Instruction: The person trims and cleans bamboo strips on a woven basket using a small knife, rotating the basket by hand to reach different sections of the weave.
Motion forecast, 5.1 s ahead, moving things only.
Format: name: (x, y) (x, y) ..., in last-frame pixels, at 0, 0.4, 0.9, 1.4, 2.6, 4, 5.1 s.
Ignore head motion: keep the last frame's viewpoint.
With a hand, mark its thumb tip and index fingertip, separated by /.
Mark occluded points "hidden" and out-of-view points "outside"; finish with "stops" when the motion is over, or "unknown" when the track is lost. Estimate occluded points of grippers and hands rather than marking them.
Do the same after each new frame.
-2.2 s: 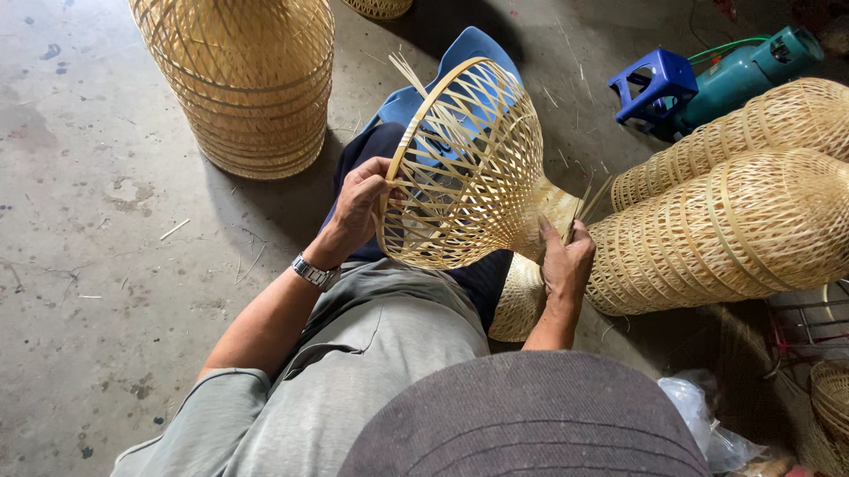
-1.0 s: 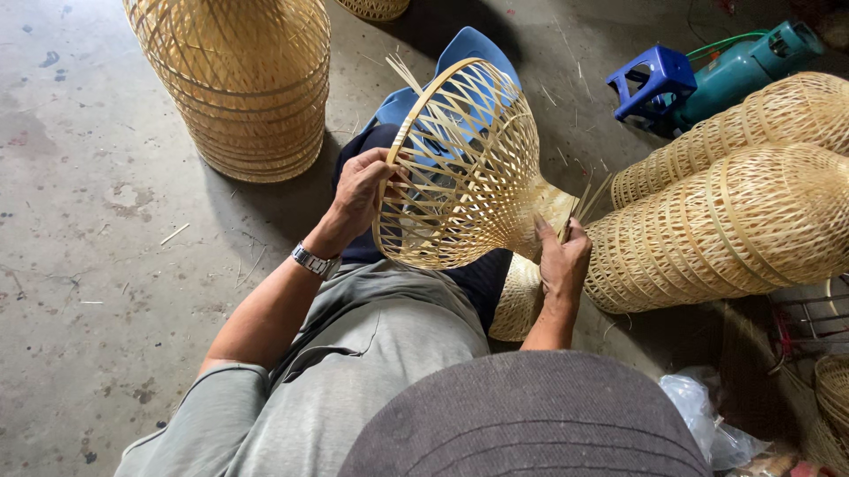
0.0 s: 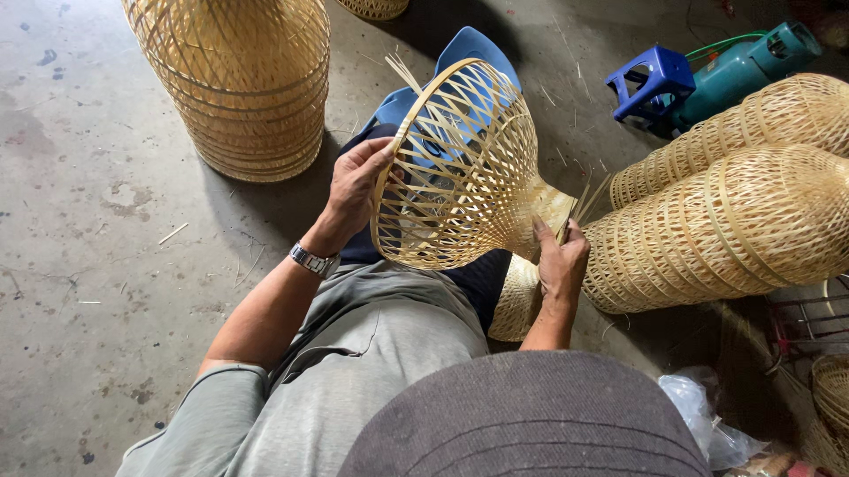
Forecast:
small knife with wooden handle: (560, 246) (559, 246) (558, 247) (556, 247) (554, 247) (564, 213) (557, 239)
left hand: (388, 148)/(402, 143) (392, 152)/(402, 147) (392, 165)/(400, 146) (398, 166)/(402, 144) (401, 137)/(404, 134) (382, 166)/(389, 156) (387, 175)/(390, 161)
right hand: (536, 216)/(539, 224) (535, 216)/(540, 219) (533, 216)/(537, 220) (532, 218)/(535, 220) (531, 216)/(535, 221) (543, 189)/(543, 200) (537, 209)/(538, 211)

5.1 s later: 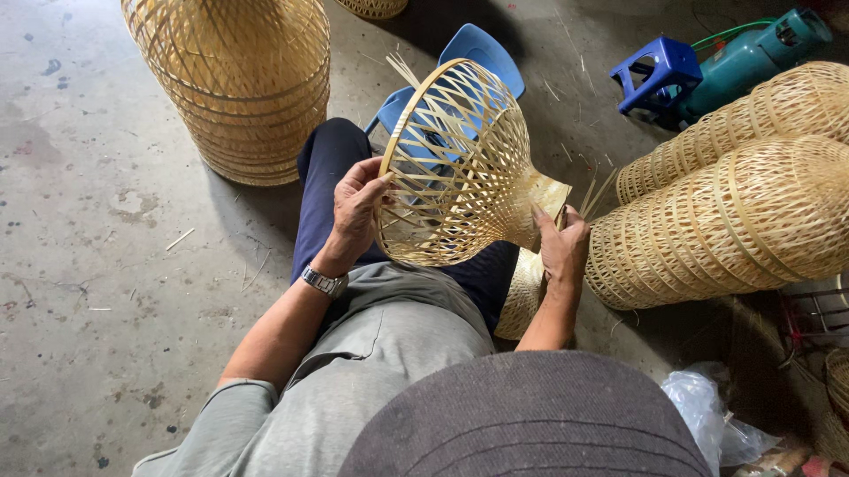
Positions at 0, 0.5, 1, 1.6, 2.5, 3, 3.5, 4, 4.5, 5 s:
left hand: (384, 176)/(388, 162) (376, 171)/(379, 164) (370, 177)/(381, 162) (376, 173)/(384, 163) (375, 167)/(376, 154) (365, 153)/(374, 143) (383, 163)/(384, 146) (387, 169)/(387, 149) (383, 161)/(386, 152) (368, 151)/(381, 149)

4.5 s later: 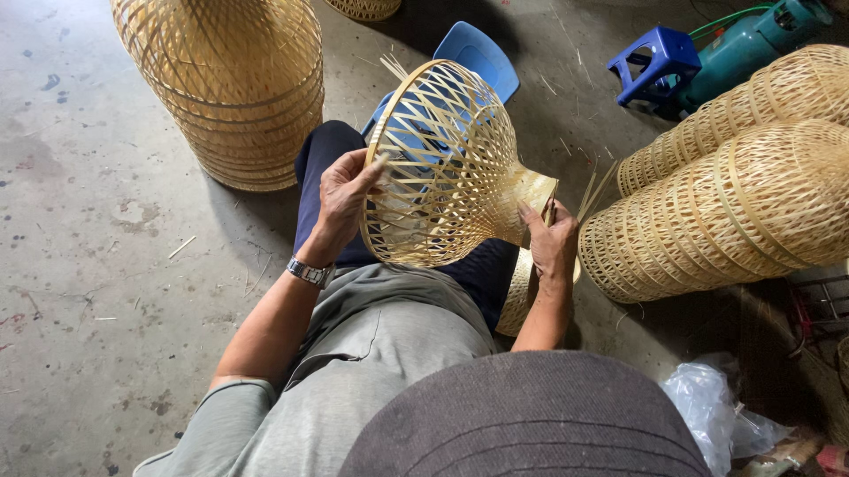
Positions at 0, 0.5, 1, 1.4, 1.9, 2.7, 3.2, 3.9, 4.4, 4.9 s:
open-weave bamboo basket with narrow neck: (450, 170) (447, 169) (446, 167) (446, 165) (444, 167) (446, 167) (446, 164) (476, 153) (510, 159) (499, 161)
small knife with wooden handle: (545, 236) (542, 235) (543, 233) (544, 233) (542, 233) (542, 234) (543, 231) (569, 231) (615, 230) (617, 227)
left hand: (378, 162)/(382, 153) (363, 153)/(377, 150) (369, 161)/(373, 153) (359, 167)/(365, 152) (358, 164)/(360, 159) (370, 160)/(368, 153) (350, 158)/(362, 153) (374, 126)/(385, 116) (395, 124)/(410, 109) (398, 160)/(413, 161)
right hand: (522, 206)/(524, 207) (519, 206)/(520, 203) (521, 204)/(522, 210) (522, 200)/(524, 208) (518, 201)/(519, 204) (518, 204)/(518, 199) (519, 199)/(521, 203) (546, 195)/(556, 217) (594, 189)/(595, 217) (594, 199)/(589, 196)

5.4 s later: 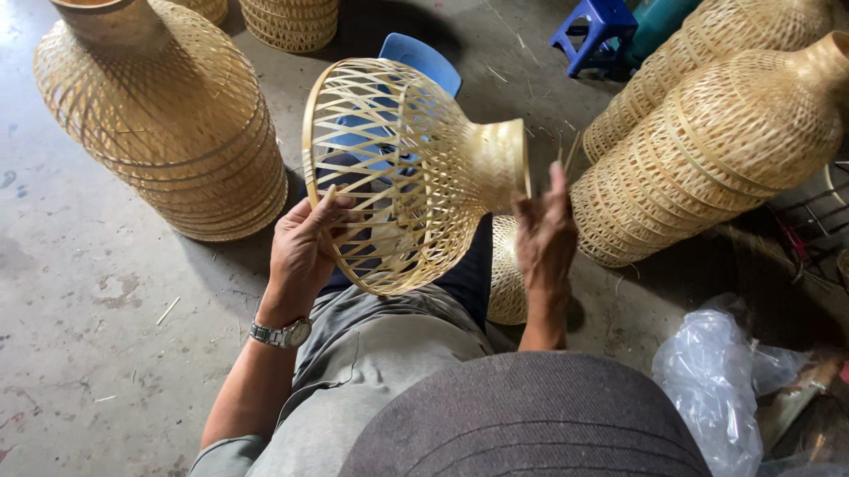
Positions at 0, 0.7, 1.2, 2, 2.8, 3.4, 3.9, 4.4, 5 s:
open-weave bamboo basket with narrow neck: (409, 172) (382, 170) (386, 169) (398, 173) (404, 171) (408, 170) (405, 168) stops
small knife with wooden handle: (526, 230) (476, 261) (485, 268) (559, 235) (500, 297) (455, 256) (453, 259) (456, 256) (498, 279)
left hand: (324, 199)/(339, 196) (310, 207)/(326, 198) (314, 205)/(330, 197) (328, 204)/(343, 195) (336, 204)/(351, 202) (348, 212)/(363, 205) stops
right hand: (523, 200)/(554, 165) (422, 227)/(436, 181) (419, 230)/(420, 188) (469, 211)/(432, 191) (430, 260)/(428, 228) (427, 241)/(445, 191) (422, 241)/(430, 203) (426, 236)/(433, 196) (510, 279)/(518, 242)

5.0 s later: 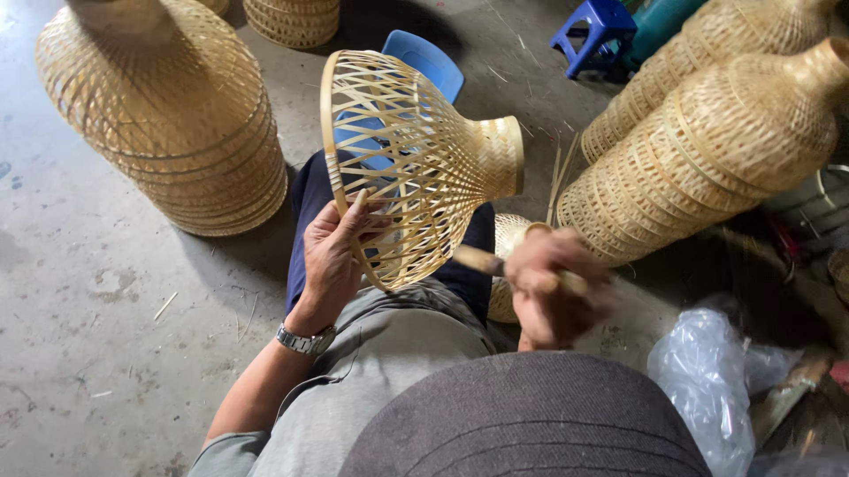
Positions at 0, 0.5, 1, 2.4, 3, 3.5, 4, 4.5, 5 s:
open-weave bamboo basket with narrow neck: (411, 164) (404, 160) (414, 160) (431, 165) (426, 166) (413, 175) stops
small knife with wooden handle: (511, 269) (613, 320) (615, 326) (546, 206) (543, 207) (533, 209) (527, 208) (527, 210) (532, 218)
left hand: (356, 203)/(369, 198) (347, 201)/(360, 198) (355, 200)/(368, 194) (308, 441)/(326, 364) (474, 424)/(476, 386) (506, 441)/(486, 377) (520, 428)/(486, 354) (492, 433)/(455, 368) (330, 297)/(291, 249)
right hand: (522, 269)/(531, 233) (764, 391)/(669, 361) (668, 386)/(663, 368) (514, 195)/(526, 210) (511, 197)/(518, 208) (499, 198)/(506, 205) (494, 199)/(500, 206) (495, 201)/(501, 208) (500, 207)/(505, 214)

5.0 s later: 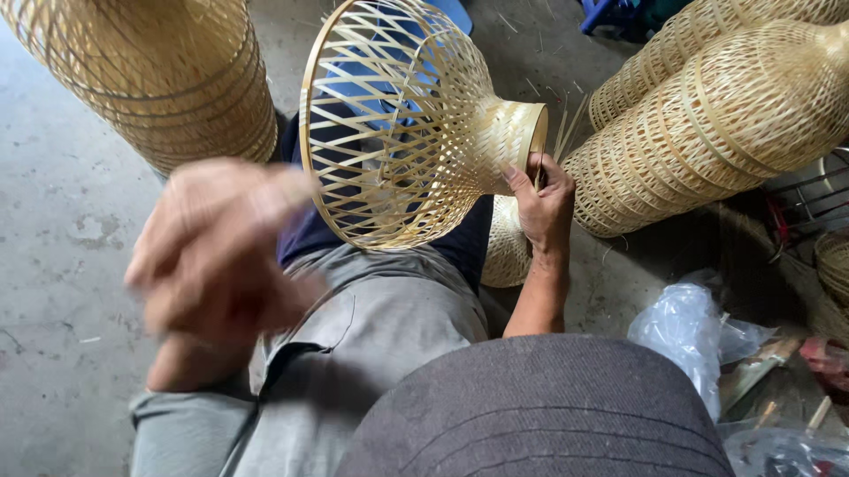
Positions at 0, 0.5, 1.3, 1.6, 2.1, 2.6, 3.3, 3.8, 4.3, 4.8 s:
open-weave bamboo basket with narrow neck: (411, 126) (426, 117) (396, 108) (380, 109) (373, 108) (376, 108) (379, 112) (394, 105) (419, 104) (409, 109)
small knife with wooden handle: (539, 179) (550, 178) (532, 179) (488, 234) (479, 224) (477, 228) (476, 232) (521, 209) (567, 184) (591, 150)
left hand: (324, 257)/(278, 198) (319, 113)/(333, 101) (281, 125)/(289, 104) (266, 130)/(272, 110) (263, 135)/(267, 115) (265, 136)/(270, 115) (270, 137)/(272, 115) (285, 123)/(289, 101) (361, 4)/(372, 12) (339, 6)/(348, 18)
right hand: (506, 164)/(510, 172) (519, 160)/(523, 173) (525, 170)/(549, 134) (436, 187)/(447, 152) (412, 175)/(433, 126) (412, 177)/(427, 128) (429, 175)/(428, 138) (441, 171)/(449, 138) (462, 147)/(442, 127) (510, 71)/(502, 32)

